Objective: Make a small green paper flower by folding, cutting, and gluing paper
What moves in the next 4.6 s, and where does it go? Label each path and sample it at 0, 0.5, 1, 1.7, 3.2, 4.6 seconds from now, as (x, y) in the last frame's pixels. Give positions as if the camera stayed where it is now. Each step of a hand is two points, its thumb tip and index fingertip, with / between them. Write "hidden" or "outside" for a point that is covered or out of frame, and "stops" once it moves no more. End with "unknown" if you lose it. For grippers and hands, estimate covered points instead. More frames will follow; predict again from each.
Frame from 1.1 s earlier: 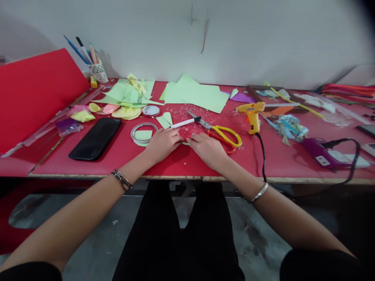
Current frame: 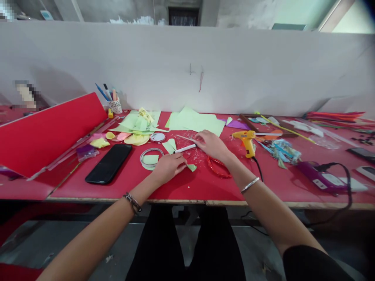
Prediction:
light green curled paper flower piece: (192, 167) (191, 160) (192, 143) (194, 139) (194, 141) (193, 155)
thin wooden stick: (186, 138) (179, 133) stops
left hand: (187, 167)/(186, 164) (194, 164)/(191, 157) (196, 150)/(198, 143) (193, 146)/(192, 150) (192, 145)/(192, 146) (181, 148)/(182, 147)

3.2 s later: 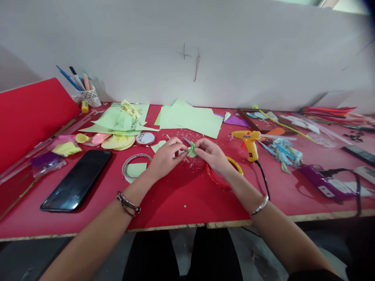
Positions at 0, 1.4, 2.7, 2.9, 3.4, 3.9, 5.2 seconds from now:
light green curled paper flower piece: (192, 151) (191, 171) stops
light green curled paper flower piece: hidden (160, 168) (182, 161) (183, 163) (188, 152) (190, 157) (191, 157)
left hand: (188, 152)/(188, 153) (175, 157)/(176, 154) (185, 162)/(181, 160) (187, 165)/(183, 160) (192, 154)/(193, 152) (191, 152)/(191, 154) (193, 155)/(191, 151)
right hand: (194, 150)/(197, 149) (193, 150)/(191, 154) (187, 162)/(183, 158) (187, 163)/(182, 164) (196, 156)/(196, 159) (189, 161)/(194, 156) (192, 153)/(195, 153)

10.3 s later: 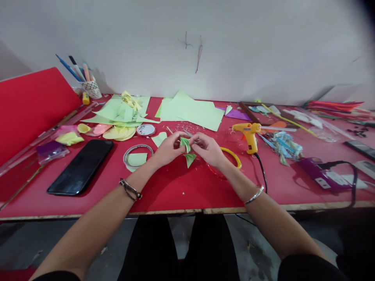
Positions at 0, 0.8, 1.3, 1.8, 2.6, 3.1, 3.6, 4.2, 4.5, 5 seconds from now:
light green curled paper flower piece: (189, 159) (191, 159) (194, 157) (196, 158) (180, 157) (179, 157) (179, 156) (178, 153) (182, 153) (185, 143)
light green curled paper flower piece: (185, 144) (198, 136) (197, 137) (198, 137) (188, 153) (185, 151) (185, 152) (186, 148) (188, 142) (188, 138)
left hand: (186, 147)/(190, 138) (189, 157)/(189, 152) (194, 162)/(194, 153) (191, 156)/(195, 153) (179, 150)/(181, 153) (177, 155)/(179, 150) (177, 156)/(179, 156) (176, 150)/(176, 153) (179, 150)/(178, 152) (181, 140)/(179, 143)
right hand: (191, 145)/(191, 145) (198, 136)/(199, 136) (198, 136)/(200, 136) (200, 136)/(201, 135) (193, 150)/(189, 150) (191, 149)/(188, 146) (190, 153)/(188, 151) (191, 147)/(192, 148) (193, 144)/(197, 143) (196, 139)/(199, 141)

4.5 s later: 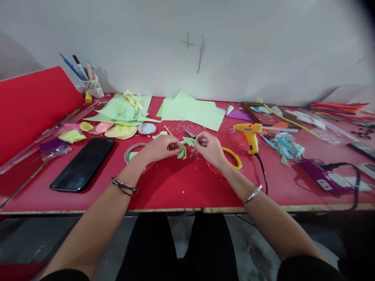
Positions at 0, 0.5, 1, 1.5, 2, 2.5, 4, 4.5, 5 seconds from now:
light green curled paper flower piece: (182, 152) (186, 142) (186, 142) (186, 142) (187, 141) (188, 140) (186, 141) stops
left hand: (180, 149)/(179, 151) (181, 139)/(179, 142) (181, 139)/(179, 142) (181, 139)/(180, 140) (182, 139)/(185, 133) (184, 139)/(186, 137) (184, 139)/(187, 134) (184, 139)/(186, 137) (182, 139)/(187, 134)

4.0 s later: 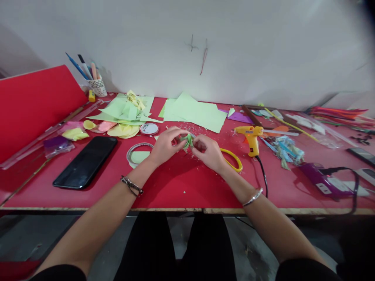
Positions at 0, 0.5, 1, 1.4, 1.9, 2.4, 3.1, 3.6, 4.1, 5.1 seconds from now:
light green curled paper flower piece: (188, 142) (188, 143) (187, 144) (187, 145) (187, 148) (189, 148) (191, 174) stops
light green curled paper flower piece: (189, 138) (189, 138) (188, 139) (188, 140) (189, 143) (191, 142) (181, 131) (178, 139) (158, 162) (170, 152)
left hand: (186, 140)/(190, 135) (187, 140)/(188, 138) (185, 139)/(190, 134) (185, 140)/(190, 135) (187, 143)/(192, 140) (184, 144)/(193, 137) (174, 135)/(181, 123) (176, 138)/(179, 134) (153, 162)/(153, 157) (167, 153)/(166, 153)
right hand: (192, 149)/(194, 148) (193, 149)/(194, 148) (194, 148)/(194, 147) (192, 148)/(193, 142) (191, 147)/(189, 144) (190, 147)/(188, 144) (190, 147)/(188, 145) (198, 138)/(195, 141) (197, 141)/(193, 144) (256, 145)/(262, 145)

